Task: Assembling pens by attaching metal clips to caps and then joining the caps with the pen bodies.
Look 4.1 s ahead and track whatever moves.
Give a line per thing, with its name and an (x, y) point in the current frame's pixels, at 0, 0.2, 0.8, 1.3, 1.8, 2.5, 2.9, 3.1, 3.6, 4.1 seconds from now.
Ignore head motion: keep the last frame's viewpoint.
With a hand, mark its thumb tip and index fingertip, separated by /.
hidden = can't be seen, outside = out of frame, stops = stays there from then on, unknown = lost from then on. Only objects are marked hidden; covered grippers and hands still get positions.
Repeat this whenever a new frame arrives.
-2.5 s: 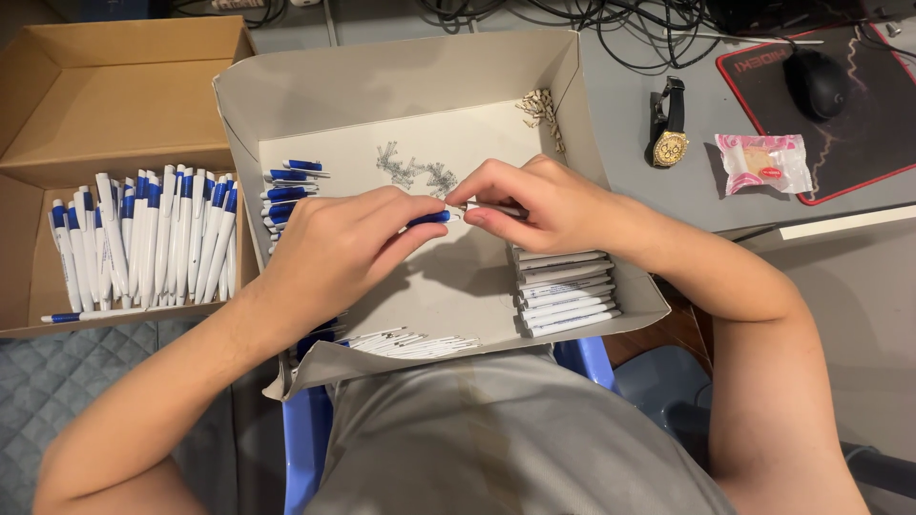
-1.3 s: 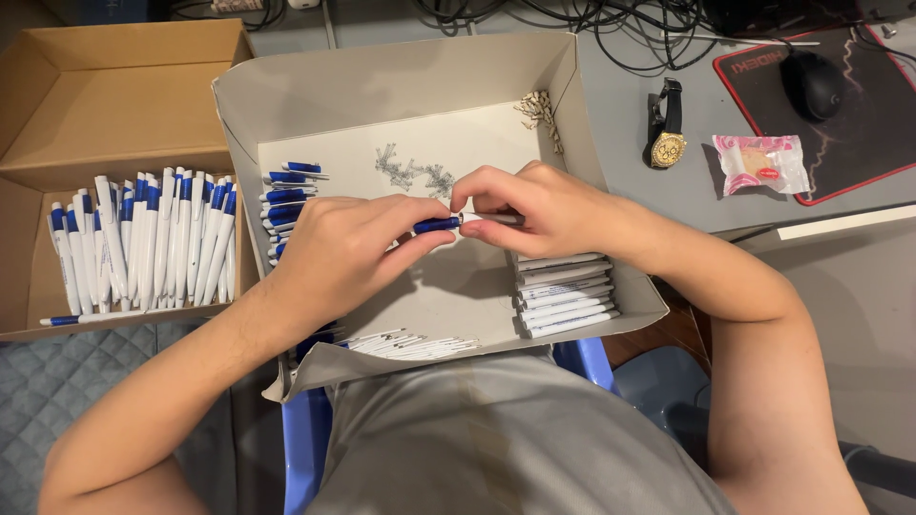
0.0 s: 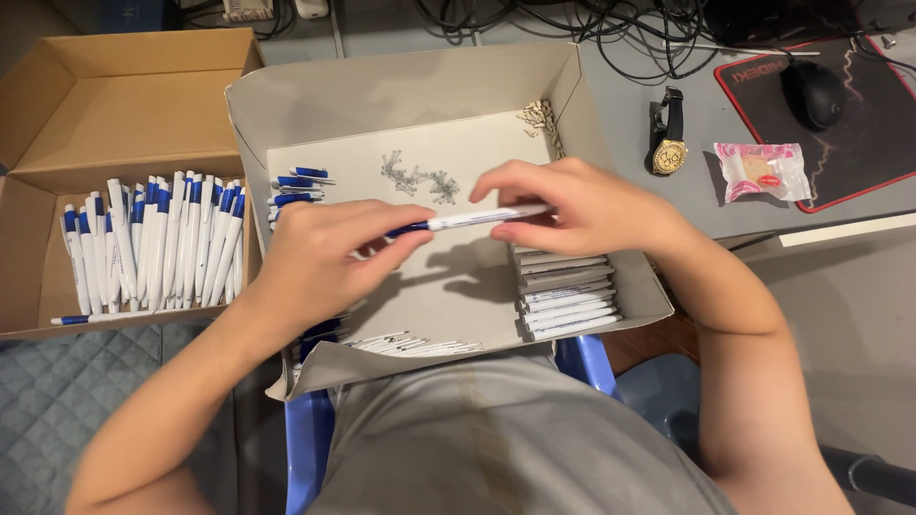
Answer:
white pen with blue cap: (461, 220) (435, 230) (456, 233) (458, 245) stops
left hand: (418, 229)/(434, 218) (390, 241)/(405, 230) (417, 258)/(427, 242) (424, 272)/(437, 248) (424, 274)/(439, 249) (423, 269)/(440, 250) stops
right hand: (499, 224)/(477, 195) (526, 220)/(505, 204) (526, 219)/(520, 215) (525, 228)/(528, 232) (524, 225)/(535, 243) (527, 215)/(531, 244) (522, 226)/(525, 241) (521, 225)/(529, 242) (518, 227)/(540, 250) (521, 223)/(539, 253)

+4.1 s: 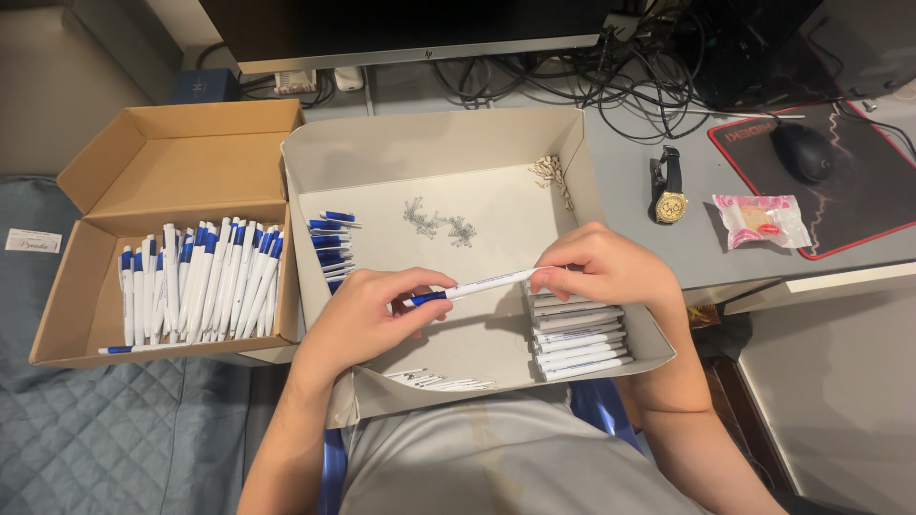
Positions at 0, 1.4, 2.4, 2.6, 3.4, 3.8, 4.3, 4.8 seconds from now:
right hand: (533, 268)/(550, 296) (531, 275)/(523, 278) (526, 274)/(547, 303) (526, 273)/(563, 304) (529, 270)/(536, 294) (533, 273)/(516, 282) (538, 275)/(524, 267) (535, 277)/(538, 279)

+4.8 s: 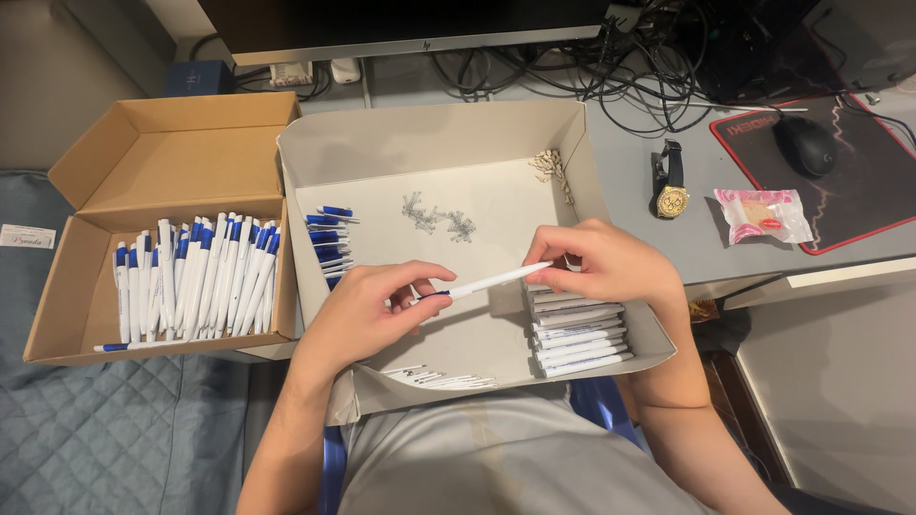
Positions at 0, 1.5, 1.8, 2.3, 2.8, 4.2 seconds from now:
right hand: (534, 273)/(538, 274) (534, 261)/(534, 286) (534, 267)/(527, 279) (538, 268)/(523, 264) (531, 272)/(516, 278) (528, 262)/(559, 292)

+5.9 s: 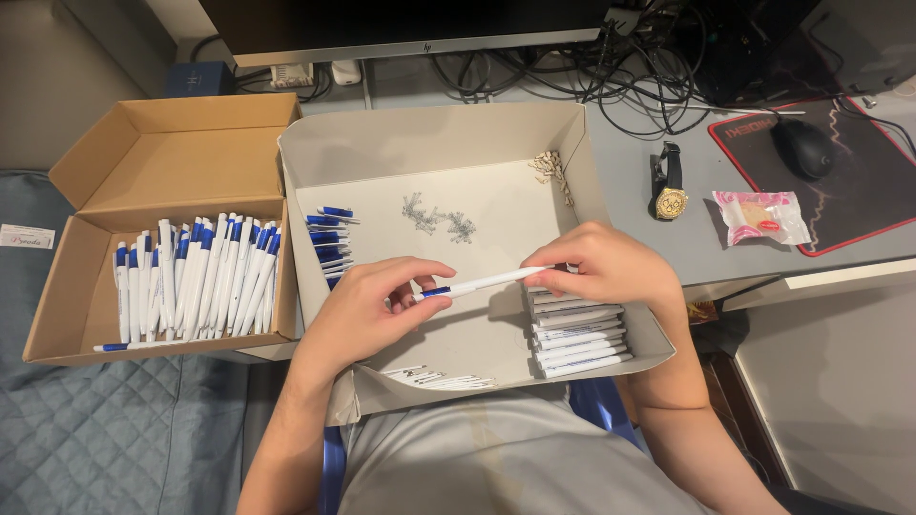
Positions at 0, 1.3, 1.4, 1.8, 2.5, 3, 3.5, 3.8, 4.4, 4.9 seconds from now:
right hand: (530, 276)/(520, 285) (528, 267)/(569, 299) (530, 269)/(558, 299) (530, 272)/(522, 283) (531, 276)/(524, 286) (532, 270)/(542, 295) (530, 269)/(556, 300) (530, 267)/(566, 298) (530, 266)/(528, 285) (532, 271)/(519, 275)

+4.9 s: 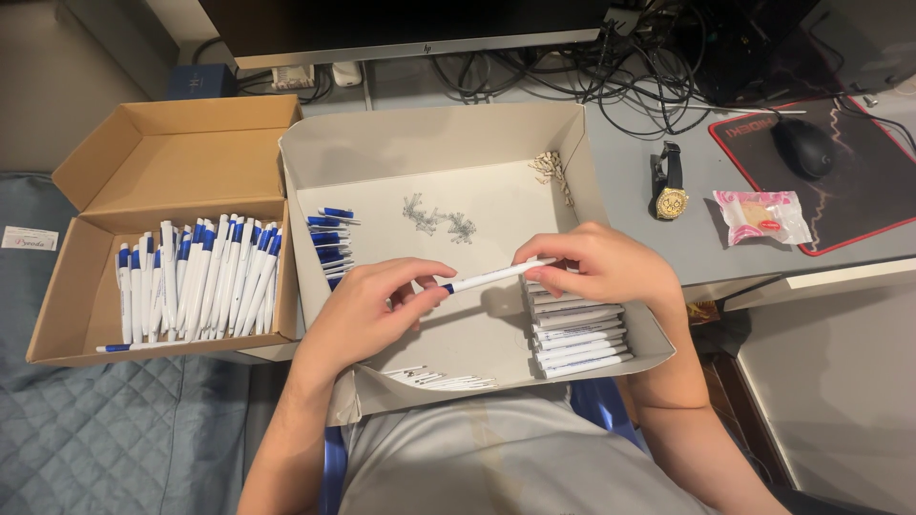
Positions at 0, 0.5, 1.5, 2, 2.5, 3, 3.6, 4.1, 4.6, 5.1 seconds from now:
white pen with blue cap: (484, 279) (483, 280) (484, 283) (484, 282) (484, 277) (484, 279) (484, 282) (485, 272) (494, 295) (487, 285)
left hand: (438, 294)/(454, 276) (438, 295)/(452, 274) (443, 299)/(453, 278) (443, 303)/(455, 277) (442, 305)/(454, 275) (441, 300)/(455, 277) (440, 303)/(454, 279) (426, 288)/(456, 275) (439, 326)/(458, 307) (436, 308)/(453, 289)
right hand: (531, 271)/(518, 275) (530, 273)/(528, 285) (527, 267)/(551, 295) (529, 265)/(538, 290) (532, 272)/(517, 275) (531, 272)/(523, 279) (532, 274)/(529, 289) (534, 263)/(526, 277) (527, 278)/(526, 295) (525, 281)/(524, 297)

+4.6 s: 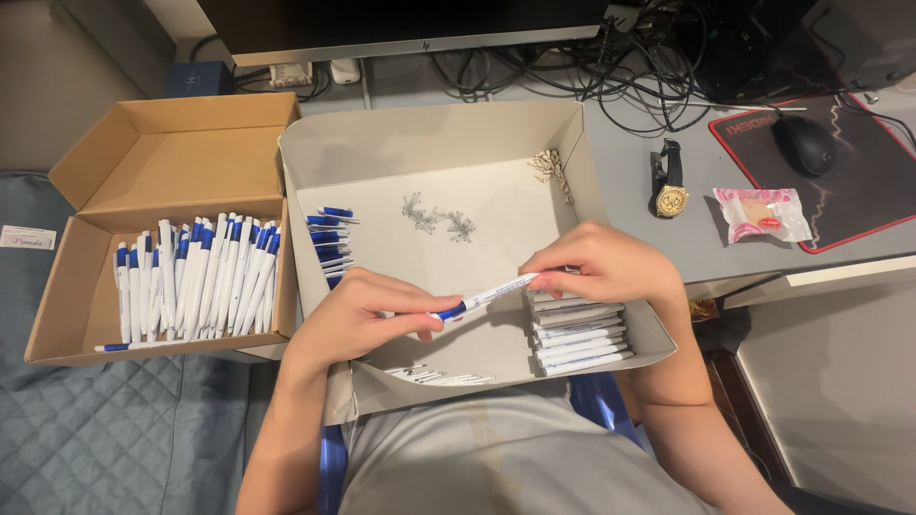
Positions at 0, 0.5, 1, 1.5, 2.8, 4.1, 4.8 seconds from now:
white pen with blue cap: (494, 293) (487, 284) (446, 262) (144, 284) hidden hidden hidden
left hand: (439, 325)/(458, 305) (435, 306)/(452, 287) (398, 277)/(404, 252) (74, 271)/(125, 251) (277, 232)/(285, 217) (399, 382)/(390, 376) (397, 379)/(390, 377)

